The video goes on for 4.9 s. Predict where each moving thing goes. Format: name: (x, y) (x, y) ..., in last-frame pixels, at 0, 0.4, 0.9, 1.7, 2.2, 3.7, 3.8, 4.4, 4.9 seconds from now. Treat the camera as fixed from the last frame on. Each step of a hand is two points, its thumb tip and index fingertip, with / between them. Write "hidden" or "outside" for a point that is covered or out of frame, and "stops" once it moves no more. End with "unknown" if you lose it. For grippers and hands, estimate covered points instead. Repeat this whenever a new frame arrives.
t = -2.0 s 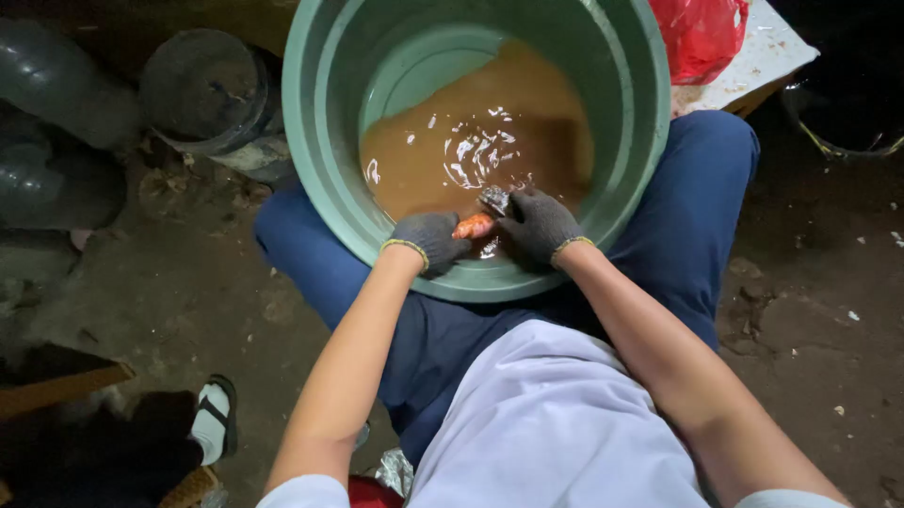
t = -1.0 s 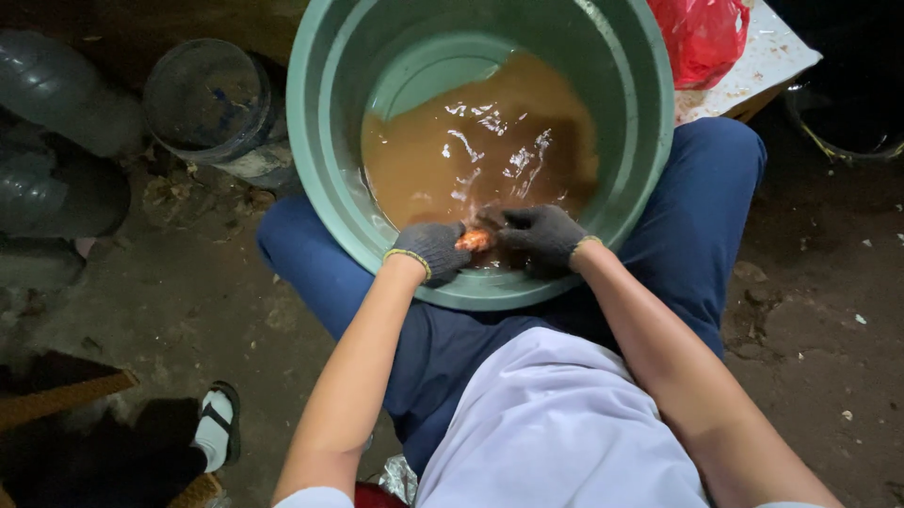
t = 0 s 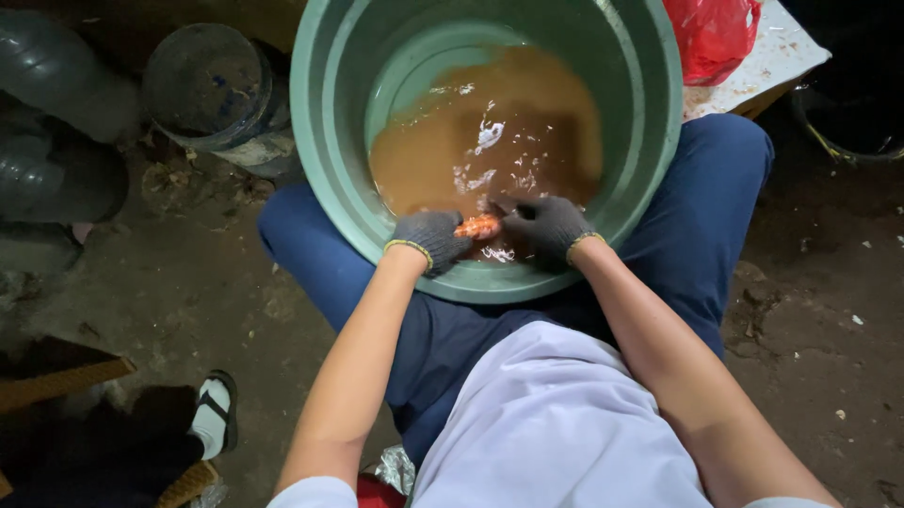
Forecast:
orange root vegetable: (477, 227) (473, 231) (479, 226) (476, 202) (473, 213) (440, 164) (441, 170) (470, 205) (459, 213)
small scrub brush: (504, 210) (493, 214) (531, 183) (530, 176) (502, 199) (514, 184) (524, 174) (510, 189) (487, 211)
left hand: (474, 237)/(461, 228) (473, 241)/(460, 232) (469, 234)/(460, 219) (472, 201)/(462, 183) (472, 226)/(461, 208) (443, 173)/(426, 161) (446, 178)/(429, 168) (469, 205)/(445, 198) (469, 219)/(446, 211)
right hand: (503, 221)/(515, 208) (500, 221)/(508, 210) (518, 193)/(543, 192) (522, 189)/(542, 178) (505, 207)/(514, 195) (514, 191)/(526, 184) (526, 179)/(537, 175) (512, 194)/(522, 176) (489, 219)/(495, 199)

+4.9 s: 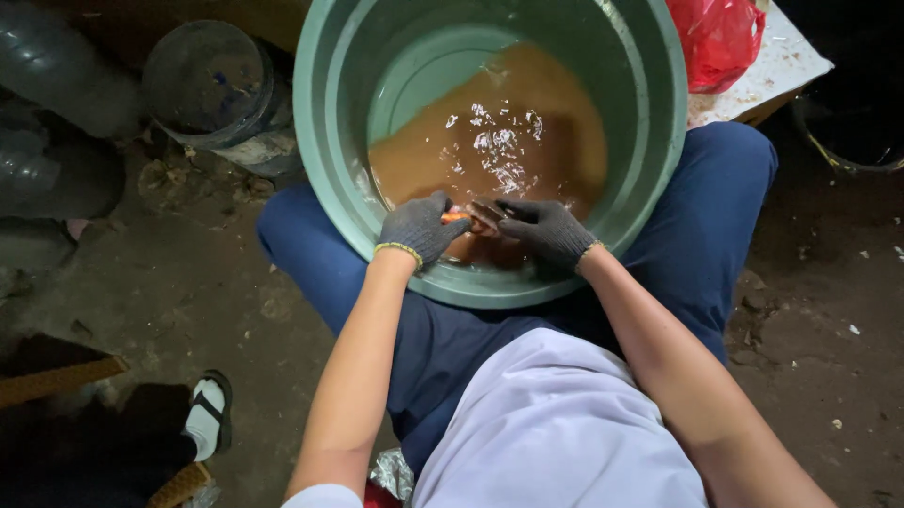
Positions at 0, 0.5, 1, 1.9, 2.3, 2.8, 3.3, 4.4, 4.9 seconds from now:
orange root vegetable: (459, 217) (477, 222) (479, 221) (479, 221) (460, 222) (480, 222) (470, 222) (478, 225) (463, 228)
small scrub brush: (487, 216) (514, 208) (503, 205) (531, 189) (490, 213) (517, 203) (495, 210) (515, 205) (490, 218)
right hand: (489, 224)/(495, 204) (508, 225)/(516, 200) (502, 222)/(513, 205) (527, 198)/(549, 192) (497, 231)/(504, 206) (514, 215)/(528, 197) (506, 225)/(506, 206) (512, 220)/(523, 210) (500, 235)/(507, 214)

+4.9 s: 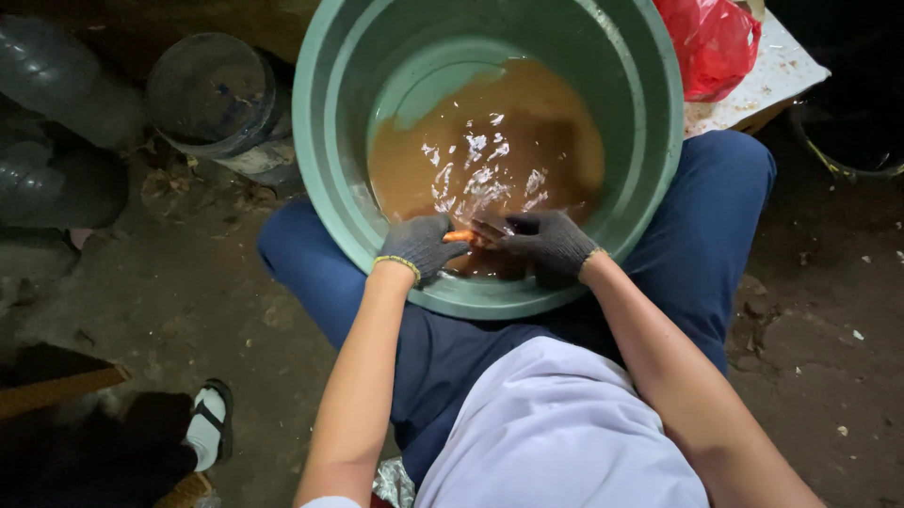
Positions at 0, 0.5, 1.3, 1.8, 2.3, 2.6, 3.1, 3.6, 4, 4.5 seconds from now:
orange root vegetable: (463, 237) (478, 239) (459, 235) (483, 228) (484, 228) (481, 232) (467, 239) (479, 239) (472, 242) (479, 233)
small scrub brush: (490, 227) (528, 202) (491, 233) (531, 210) (524, 214) (527, 218) (497, 229) (534, 205) (501, 227) (525, 213)
right hand: (499, 244)/(507, 223) (518, 213)/(534, 205) (488, 253)/(496, 226) (523, 222)/(544, 225) (515, 224)/(539, 222) (514, 220)/(528, 223) (501, 236)/(510, 224) (520, 214)/(546, 217) (500, 245)/(512, 232) (516, 215)/(529, 217)

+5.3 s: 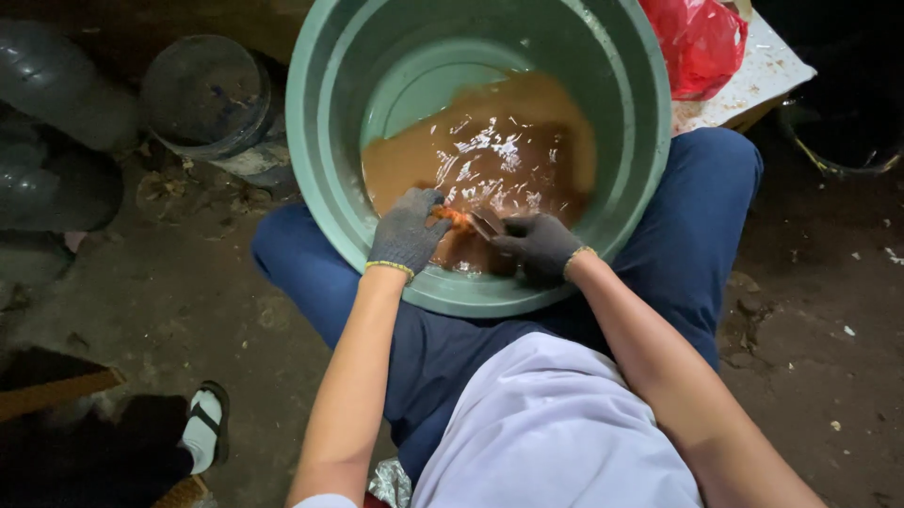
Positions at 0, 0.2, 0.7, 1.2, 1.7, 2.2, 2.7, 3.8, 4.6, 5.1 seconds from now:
orange root vegetable: (455, 217) (466, 221) (457, 212) (473, 225) (454, 224) (472, 228) (461, 227) (465, 221) (465, 205) (504, 161)
small scrub brush: (487, 224) (504, 221) (484, 217) (506, 202) (484, 225) (510, 214) (492, 223) (498, 218) (494, 214) (516, 196)
left hand: (448, 222)/(444, 204) (449, 222)/(446, 207) (458, 223)/(458, 202) (471, 228)/(448, 219) (463, 217)/(432, 226) (459, 215)/(428, 229) (454, 211)/(429, 232) (461, 222)/(454, 211) (457, 194)/(459, 165) (511, 155)/(497, 110)
right hand: (491, 245)/(499, 238) (492, 232)/(515, 236) (488, 233)/(492, 222) (503, 220)/(519, 204) (483, 245)/(491, 234) (505, 228)/(522, 230) (488, 240)/(498, 225) (491, 237)/(505, 219) (491, 230)/(503, 230) (514, 202)/(517, 213)

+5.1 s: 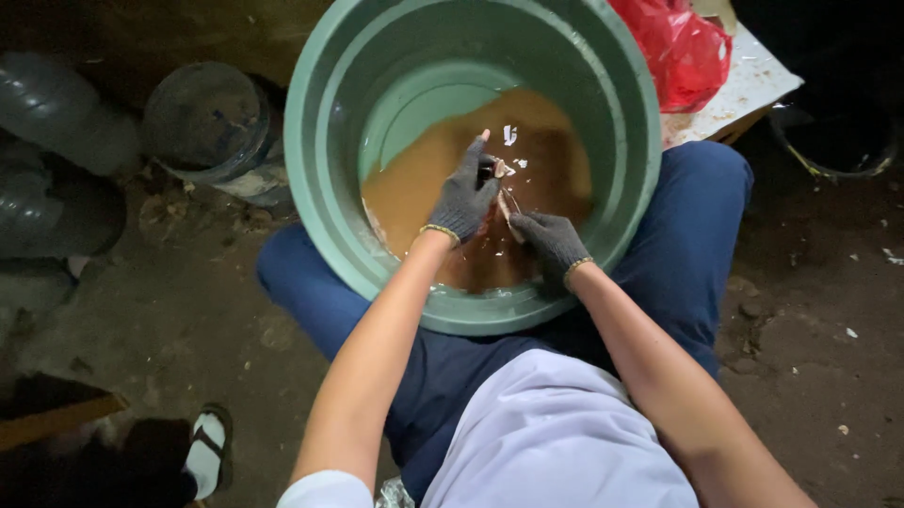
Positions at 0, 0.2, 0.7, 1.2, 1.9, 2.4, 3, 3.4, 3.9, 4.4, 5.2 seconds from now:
orange root vegetable: (496, 181) (503, 179) (513, 174) hidden hidden hidden hidden hidden hidden hidden hidden
orange root vegetable: hidden hidden hidden hidden (455, 234) (443, 247) (448, 248) (456, 263) (459, 268) (459, 268) (462, 260)
small scrub brush: (510, 213) (515, 211) (525, 206) (556, 190) (502, 216) (480, 254) (481, 249) (480, 258) (484, 262) (483, 261) (519, 221)
left hand: (502, 174)/(488, 131) (504, 184)/(488, 141) (489, 234)/(470, 209) (499, 232)/(478, 234) (472, 239)/(452, 199) (466, 246)/(436, 228) (468, 247)/(444, 238) (456, 246)/(432, 258) (457, 244)/(432, 261) (463, 247)/(435, 261) (463, 254)/(443, 252)
right hand: (508, 219)/(512, 229) (510, 218)/(513, 235) (517, 209)/(515, 230) (548, 185)/(544, 204) (507, 219)/(509, 220) (485, 261)/(493, 261) (480, 257)/(484, 246) (485, 266)/(482, 255) (492, 259)/(490, 255) (493, 261)/(492, 260) (515, 231)/(527, 222)

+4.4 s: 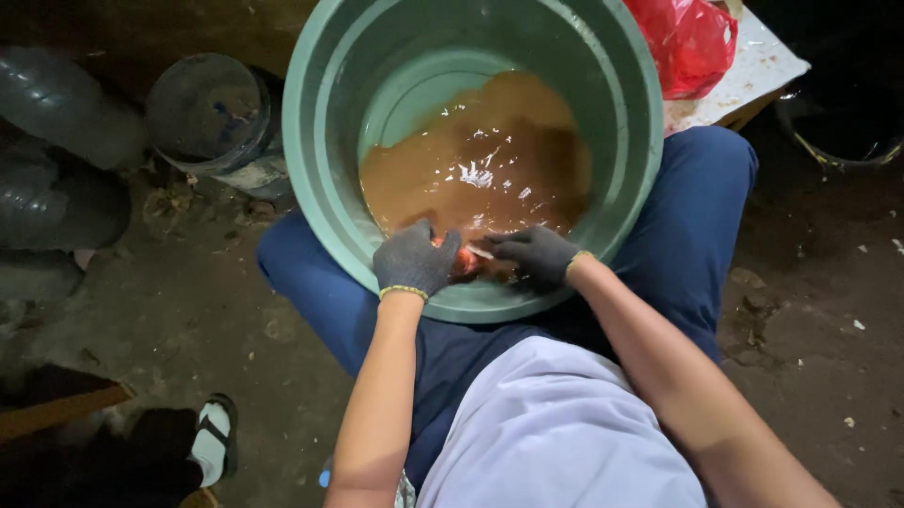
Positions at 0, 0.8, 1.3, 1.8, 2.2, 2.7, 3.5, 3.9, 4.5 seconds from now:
orange root vegetable: (458, 255) (461, 248) (451, 225) (448, 213) (453, 213) (455, 225) (456, 239) stops
small scrub brush: (482, 250) (519, 209) (488, 234) (484, 223) (484, 223) (484, 216) (482, 228) (480, 232) (481, 237)
left hand: (460, 234)/(433, 249) (461, 242)/(441, 240) (450, 234)/(436, 203) (445, 216)/(440, 187) (475, 224)/(446, 184) (477, 240)/(443, 209) (474, 254)/(449, 229) (472, 258)/(451, 234) (458, 258)/(453, 223)
right hand: (492, 249)/(491, 248) (515, 219)/(527, 210) (484, 224)/(481, 220) (488, 220)/(486, 216) (487, 233)/(486, 223) (489, 239)/(493, 210) (480, 252)/(483, 218) (486, 250)/(485, 218) (489, 263)/(486, 240)

